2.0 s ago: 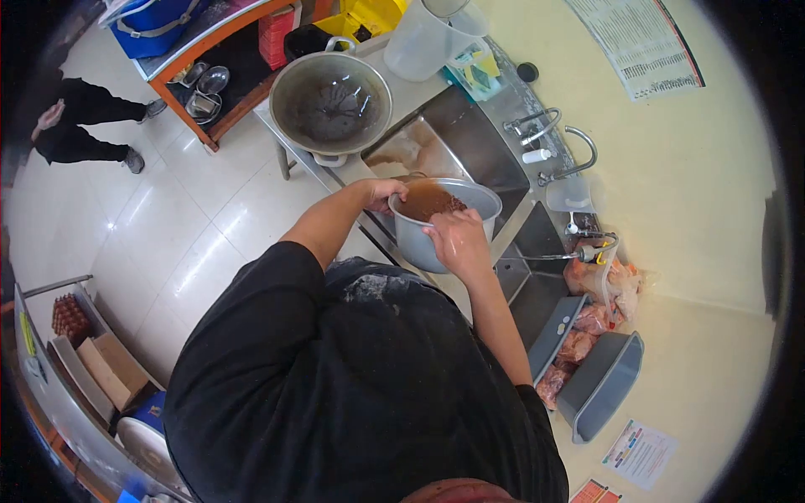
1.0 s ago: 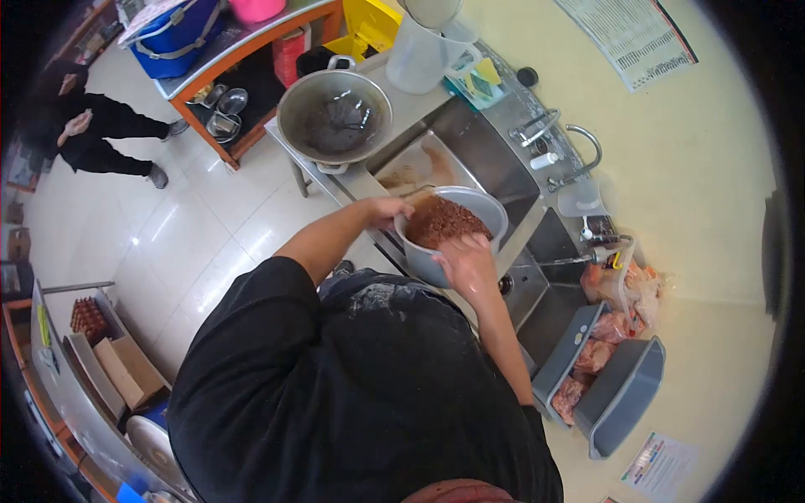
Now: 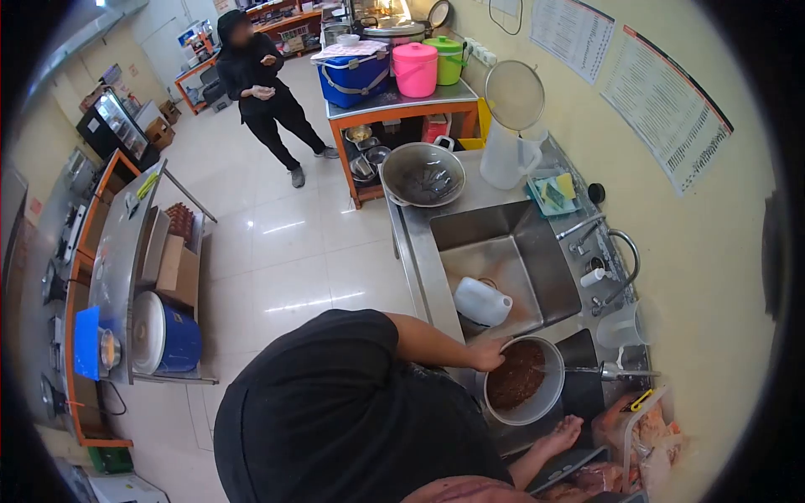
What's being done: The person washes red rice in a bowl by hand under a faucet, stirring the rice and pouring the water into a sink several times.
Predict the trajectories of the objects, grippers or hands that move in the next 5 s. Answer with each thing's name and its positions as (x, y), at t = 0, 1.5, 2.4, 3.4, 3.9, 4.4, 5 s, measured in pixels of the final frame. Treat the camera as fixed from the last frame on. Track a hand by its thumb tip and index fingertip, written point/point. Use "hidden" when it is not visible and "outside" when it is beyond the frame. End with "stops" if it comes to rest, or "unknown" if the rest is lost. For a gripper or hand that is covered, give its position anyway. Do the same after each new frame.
gray metal rice bowl: (523, 380) (538, 355) stops
left hand: (500, 359)/(511, 343) (515, 339)/(519, 327) (515, 339)/(519, 326) (512, 336)/(515, 324) (510, 336)/(512, 326) (511, 336)/(514, 324) (515, 338)/(519, 325)
right hand: (571, 419)/(571, 413) (536, 338)/(543, 338) (543, 349)/(551, 340) (515, 374)/(525, 366) (509, 341)/(510, 339) (525, 332)/(530, 327) (513, 384)/(518, 371)

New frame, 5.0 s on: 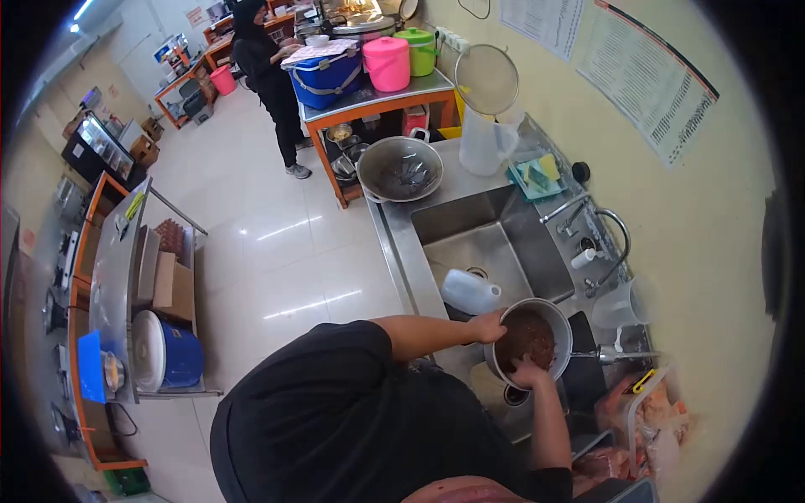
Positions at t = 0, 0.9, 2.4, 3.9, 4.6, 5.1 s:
right hand: (507, 374)/(513, 360) (521, 356)/(533, 341) (518, 365)/(526, 354) (513, 366)/(517, 353) (506, 364)/(511, 364) (519, 327)/(523, 324)

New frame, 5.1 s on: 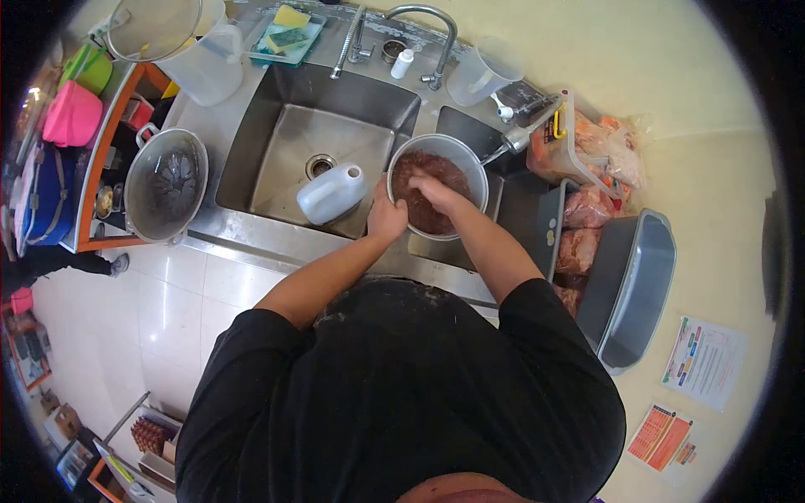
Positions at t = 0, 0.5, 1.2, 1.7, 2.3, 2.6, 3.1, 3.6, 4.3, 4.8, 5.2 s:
right hand: (408, 182)/(406, 172) (436, 187)/(434, 169) (419, 160)/(418, 163) (438, 223)/(439, 213) (405, 200)/(396, 185) (429, 219)/(427, 210) (410, 188)/(406, 174) (436, 212)/(432, 197) (418, 214)/(413, 209) (411, 190)/(410, 172) (412, 218)/(410, 213)

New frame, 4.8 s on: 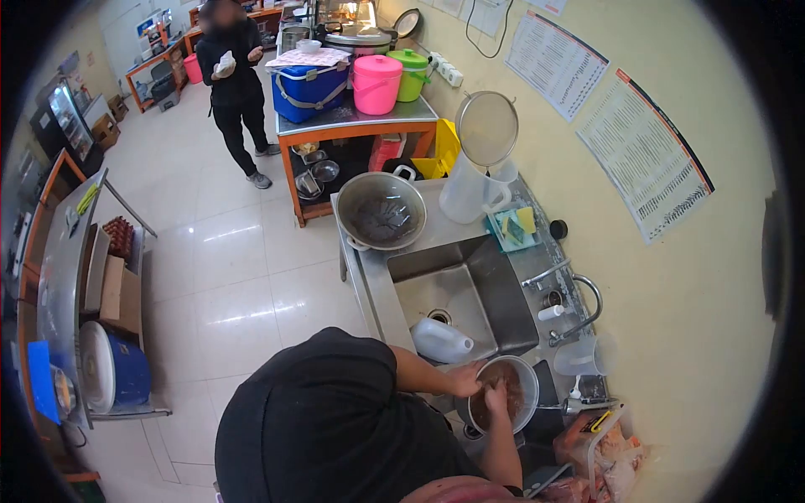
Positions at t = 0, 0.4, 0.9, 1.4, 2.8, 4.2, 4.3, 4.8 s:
gray metal rice bowl: (502, 396) (502, 397) (500, 398) (500, 395) (457, 404) (441, 353) stops
left hand: (479, 382)/(486, 360) (479, 382)/(484, 360) (476, 382)/(479, 365) (477, 381)/(483, 365) (427, 389)/(442, 373) (416, 333)/(417, 338) (416, 331)/(418, 336) (440, 307)/(438, 311)
right hand: (487, 385)/(495, 376) (470, 401)/(469, 398) (494, 407)/(498, 406) (479, 399)/(500, 388) (483, 425)/(492, 417) (458, 378)/(470, 374) (458, 378)/(472, 373) (463, 372)/(475, 368)

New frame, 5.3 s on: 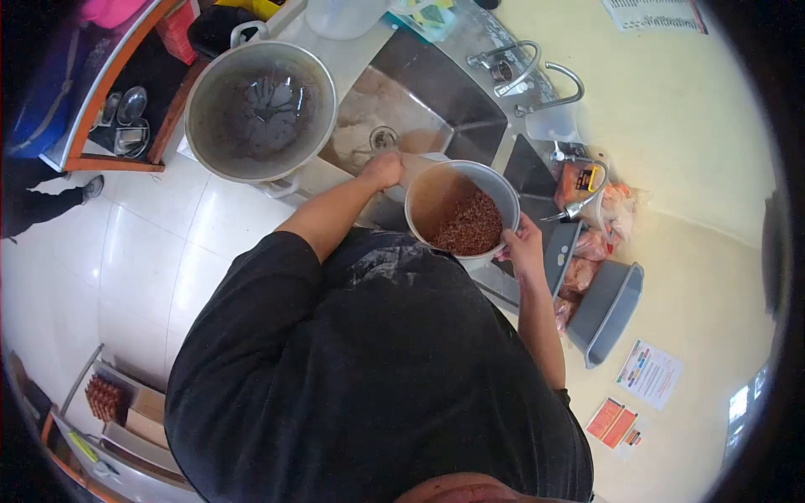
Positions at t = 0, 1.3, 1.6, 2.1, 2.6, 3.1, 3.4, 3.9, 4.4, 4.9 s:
gray metal rice bowl: (462, 211) (460, 206) (459, 206) (458, 203) (455, 200) (456, 200) (458, 199) (468, 205) (493, 239) (493, 234)
left hand: (398, 165)/(396, 164) (398, 169)/(398, 168) (398, 169)/(396, 169) (398, 170)/(399, 167) (394, 171)/(393, 170) (398, 168)/(396, 169) (402, 169)/(397, 168) (402, 183)/(398, 176) (468, 216)/(476, 205) (469, 237)/(476, 209)
right hand: (506, 232)/(506, 215) (504, 227)/(505, 206) (503, 225)/(505, 203) (500, 222)/(503, 203) (497, 219)/(503, 197) (495, 222)/(500, 199) (494, 225)/(502, 202) (495, 237)/(511, 209) (500, 279)/(511, 264) (528, 245)/(532, 234)

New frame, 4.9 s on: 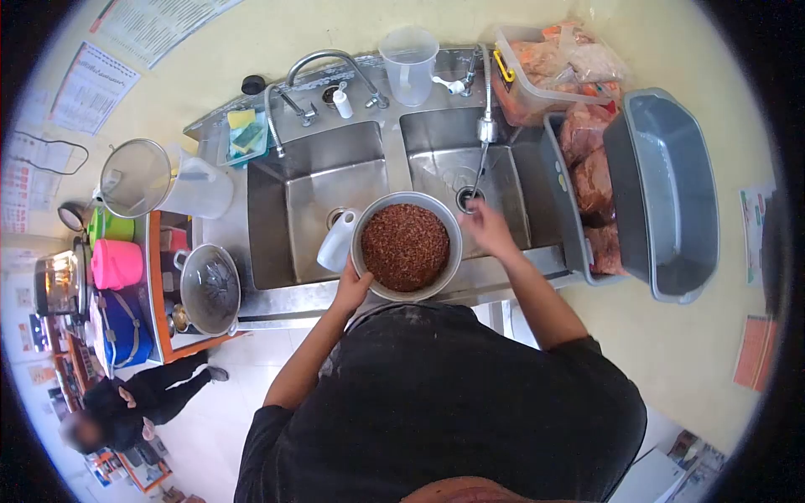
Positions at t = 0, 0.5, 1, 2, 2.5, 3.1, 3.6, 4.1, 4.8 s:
small clear plastic measuring jug: (410, 67) (407, 66) (401, 74) (478, 191) (471, 169) (475, 184) (473, 180) (459, 189) (466, 188)
right hand: (456, 223)/(464, 202) (409, 67)/(410, 87) (415, 73)/(412, 95) (505, 193)/(505, 208) (497, 176)/(494, 187) (501, 181)/(500, 197) (498, 184)/(496, 198) (485, 186)/(488, 200) (490, 182)/(496, 198)

